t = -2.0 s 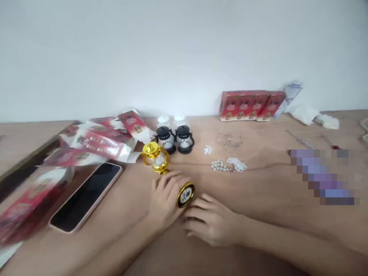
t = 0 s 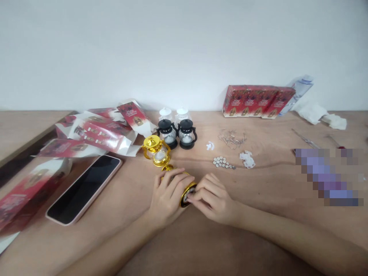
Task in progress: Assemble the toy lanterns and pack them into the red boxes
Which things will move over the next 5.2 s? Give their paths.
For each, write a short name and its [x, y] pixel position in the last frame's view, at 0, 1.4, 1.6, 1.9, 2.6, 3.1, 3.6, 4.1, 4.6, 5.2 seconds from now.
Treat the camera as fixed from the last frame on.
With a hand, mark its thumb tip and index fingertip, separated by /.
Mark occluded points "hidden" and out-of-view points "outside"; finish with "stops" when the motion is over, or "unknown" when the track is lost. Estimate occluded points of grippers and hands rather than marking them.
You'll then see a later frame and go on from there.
gold toy lantern: [179, 186] [185, 189] [184, 175] [183, 161] [189, 153] stops
red lantern box: [233, 101] [233, 101] [233, 101] [233, 101] [233, 101] [234, 103] [242, 113] [205, 194] [196, 189] [176, 178]
left hand: [189, 187]/[194, 180] [202, 195]/[205, 185] [197, 183]/[202, 178] [189, 169]/[199, 168] [203, 198]/[218, 186] [202, 200]/[206, 195] [203, 197]/[203, 179] [194, 210]/[192, 182] [186, 206]/[182, 180] [164, 204]/[148, 159]

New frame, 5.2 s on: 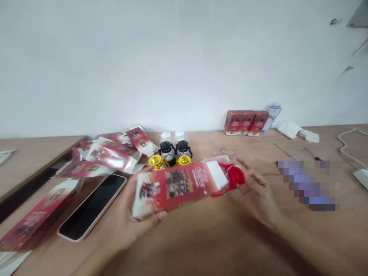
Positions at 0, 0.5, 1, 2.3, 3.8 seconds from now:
red lantern box: [175, 188] [140, 153] [158, 162] [208, 257] [137, 137]
red toy lantern: [230, 178] [215, 197] [212, 200] stops
left hand: [167, 208]/[155, 173] [164, 170]/[109, 112] [183, 169]/[183, 151] [208, 247]/[210, 223] [143, 142]/[152, 138]
right hand: [244, 175]/[242, 183] [224, 189]/[222, 194] [210, 173]/[204, 171] [248, 232]/[213, 226] [230, 177]/[211, 174]

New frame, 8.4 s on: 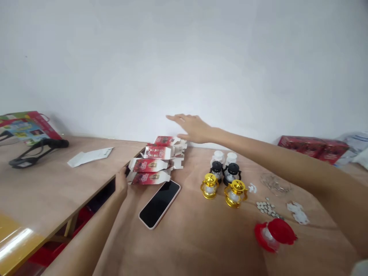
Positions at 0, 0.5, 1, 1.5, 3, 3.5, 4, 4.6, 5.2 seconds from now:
red toy lantern: [274, 235] [274, 235] [274, 235] [274, 235] [245, 234] [233, 220] [235, 222] [234, 223] [231, 220]
phone in pink case: [160, 203] [160, 203] [163, 214] [165, 226] [174, 227] stops
flattened red box: [149, 165] [155, 169] [161, 173] stops
flattened red box: [148, 178] [150, 181] [152, 184] stops
wire lantern handle: [271, 245] [271, 245] [271, 245] [271, 245] [251, 245] [261, 218] [262, 214] [286, 176] hidden
right hand: [178, 136]/[167, 117] [320, 163]/[327, 129] outside outside [264, 253]/[269, 236] [275, 230]/[277, 233] [276, 210]/[273, 216] [307, 183]/[301, 187] [283, 197]/[281, 190]

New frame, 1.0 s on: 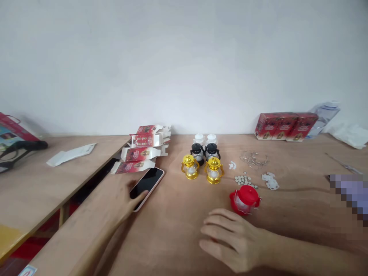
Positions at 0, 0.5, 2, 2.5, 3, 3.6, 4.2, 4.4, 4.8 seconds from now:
red toy lantern: [244, 200] [244, 200] [223, 206] [214, 196] [215, 197] [214, 198] [209, 195] [213, 208] [215, 208]
phone in pink case: [145, 199] [148, 209] stops
wire lantern handle: [246, 211] [246, 211] [226, 214] [236, 190] [238, 188] [260, 151] hidden hidden hidden
white battery cover: hidden hidden hidden hidden hidden hidden [213, 204] [226, 210] [226, 207]
right hand: [214, 246]/[203, 249] [224, 251]/[214, 253] [232, 217]/[234, 201] [242, 197]/[243, 199] [245, 180]/[245, 187] [273, 153]/[270, 158] [253, 169]/[251, 163] [231, 212]/[230, 208] [233, 207]/[228, 209]

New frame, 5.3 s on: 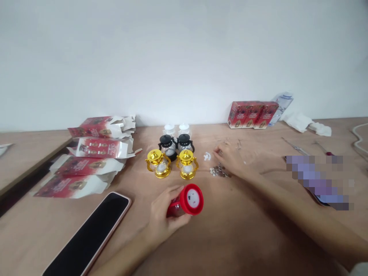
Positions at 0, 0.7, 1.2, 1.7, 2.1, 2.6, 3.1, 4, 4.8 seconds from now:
white battery cover: [194, 198] [195, 196] [195, 197] [239, 163] hidden hidden hidden hidden hidden
left hand: [191, 209]/[186, 192] [192, 208]/[188, 191] [191, 209]/[187, 192] [191, 207]/[185, 191] [190, 207]/[186, 191] [192, 208]/[188, 191] [192, 206]/[192, 192] stops
right hand: [216, 151]/[216, 154] [202, 199]/[197, 199] [204, 209]/[196, 202] [241, 167]/[241, 172] [216, 169]/[209, 169] [205, 189]/[201, 189] [202, 201]/[199, 198] [204, 202]/[202, 202] [205, 202]/[202, 201]

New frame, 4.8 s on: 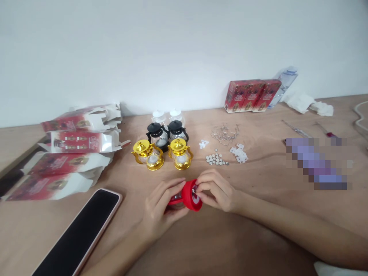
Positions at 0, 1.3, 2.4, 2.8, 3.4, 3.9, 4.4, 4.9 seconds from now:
red toy lantern: [184, 195] [182, 191] [137, 181] [146, 176] stops
red lantern box: [235, 97] [235, 97] [235, 97] [235, 97] [234, 95] [238, 99] [203, 203] [189, 193]
left hand: [189, 204]/[187, 186] [187, 200]/[183, 182] [148, 178]/[154, 184] [169, 185]/[170, 185] [164, 197]/[172, 197] [182, 219]/[189, 208] [187, 235]/[177, 180] [177, 209]/[173, 185]
right hand: [199, 195]/[196, 194] [203, 182]/[204, 181] [226, 163]/[219, 164] [222, 159]/[216, 160] [240, 99]/[236, 85] [239, 104]/[235, 93] [230, 210]/[228, 171] [235, 182]/[219, 177]

